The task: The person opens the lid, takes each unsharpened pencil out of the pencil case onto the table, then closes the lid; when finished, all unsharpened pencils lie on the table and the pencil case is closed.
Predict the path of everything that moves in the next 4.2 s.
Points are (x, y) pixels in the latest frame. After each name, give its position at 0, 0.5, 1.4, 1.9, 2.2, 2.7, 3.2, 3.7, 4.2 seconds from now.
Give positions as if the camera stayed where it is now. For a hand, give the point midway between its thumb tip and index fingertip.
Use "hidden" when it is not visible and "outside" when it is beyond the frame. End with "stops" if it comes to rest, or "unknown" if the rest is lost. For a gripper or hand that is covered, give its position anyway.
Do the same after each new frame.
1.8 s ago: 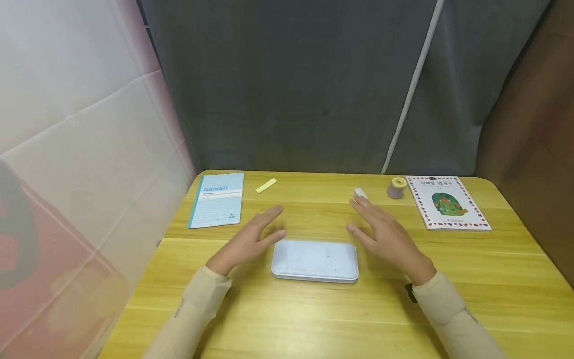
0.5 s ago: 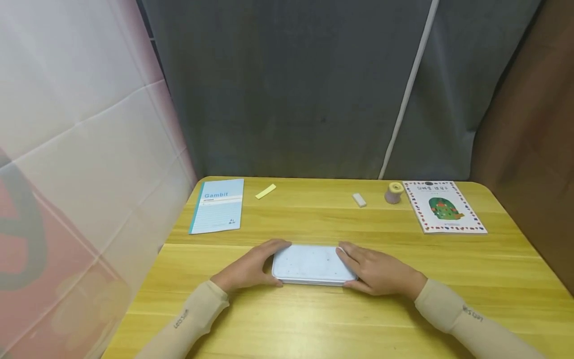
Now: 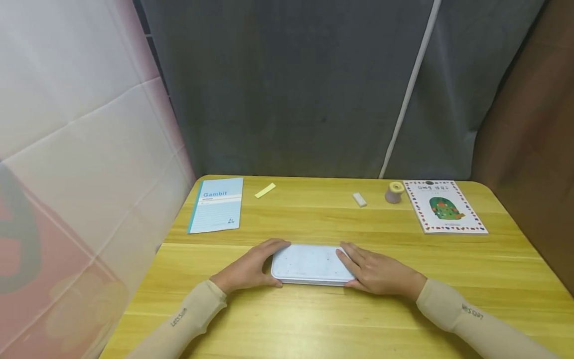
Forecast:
light blue hinged pencil case: (314, 264) (315, 263) (316, 254) (316, 254) (315, 248) stops
right hand: (329, 267) (330, 263) (335, 217) (334, 216) (339, 212) (338, 244) (331, 249) stops

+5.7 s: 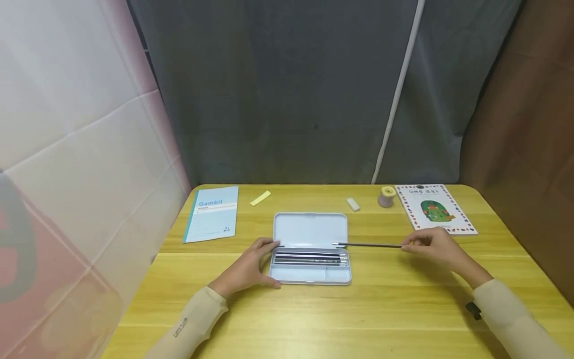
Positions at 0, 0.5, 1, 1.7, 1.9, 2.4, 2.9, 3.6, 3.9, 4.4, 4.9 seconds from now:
dark pencil with white eraser: (370, 245) (390, 250) (387, 254) stops
right hand: (389, 246) (411, 250) (404, 254) (398, 254) (385, 246) (339, 247) (329, 256) (326, 257) (327, 258) (329, 258) (333, 254)

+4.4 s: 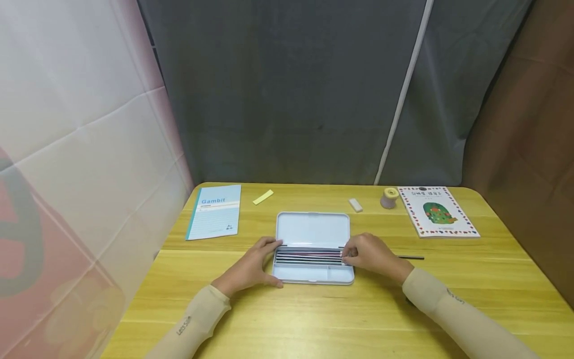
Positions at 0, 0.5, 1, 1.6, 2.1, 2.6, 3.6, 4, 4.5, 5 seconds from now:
dark striped pencil: hidden (314, 252) (343, 253) (383, 256) (403, 264) (396, 267) stops
right hand: (331, 258) (336, 254) (360, 252) (403, 255) (424, 261) (413, 265) (346, 250) (327, 252) stops

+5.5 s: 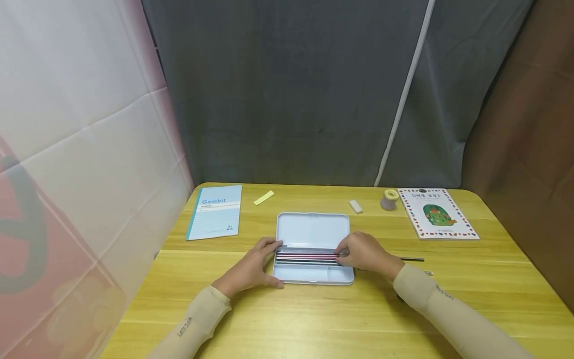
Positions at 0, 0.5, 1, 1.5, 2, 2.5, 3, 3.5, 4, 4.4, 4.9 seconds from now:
red and black striped pencil: hidden hidden hidden (312, 255) (315, 253) (354, 256) (388, 266) (395, 274) (395, 277) stops
right hand: (323, 258) (323, 258) (325, 256) (326, 256) (330, 254) (370, 260) (406, 270) (414, 276) (410, 278) (396, 269) (340, 254)

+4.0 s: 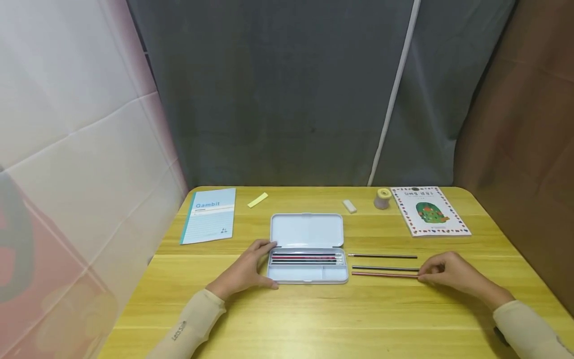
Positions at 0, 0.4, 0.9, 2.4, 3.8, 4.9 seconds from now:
dark blue striped pencil: hidden hidden hidden (307, 257) (343, 260) (388, 284)
right hand: (404, 276) (390, 267) (335, 254) (325, 257) (363, 260) (410, 282)

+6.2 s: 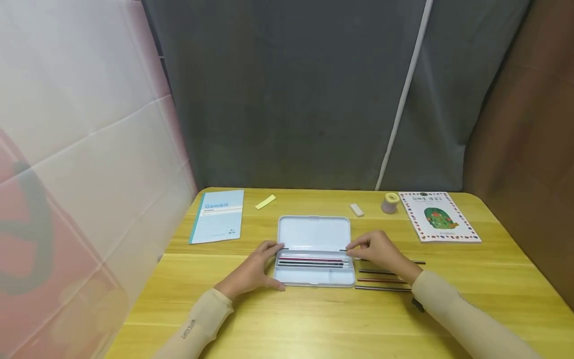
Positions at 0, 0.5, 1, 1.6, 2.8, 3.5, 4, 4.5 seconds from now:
red pencil with eraser: (315, 259) (315, 259) (314, 260) (316, 259) (380, 281) (390, 298) stops
right hand: (335, 251) (330, 254) (331, 261) (331, 261) (401, 281) (409, 298) (408, 298) (367, 261)

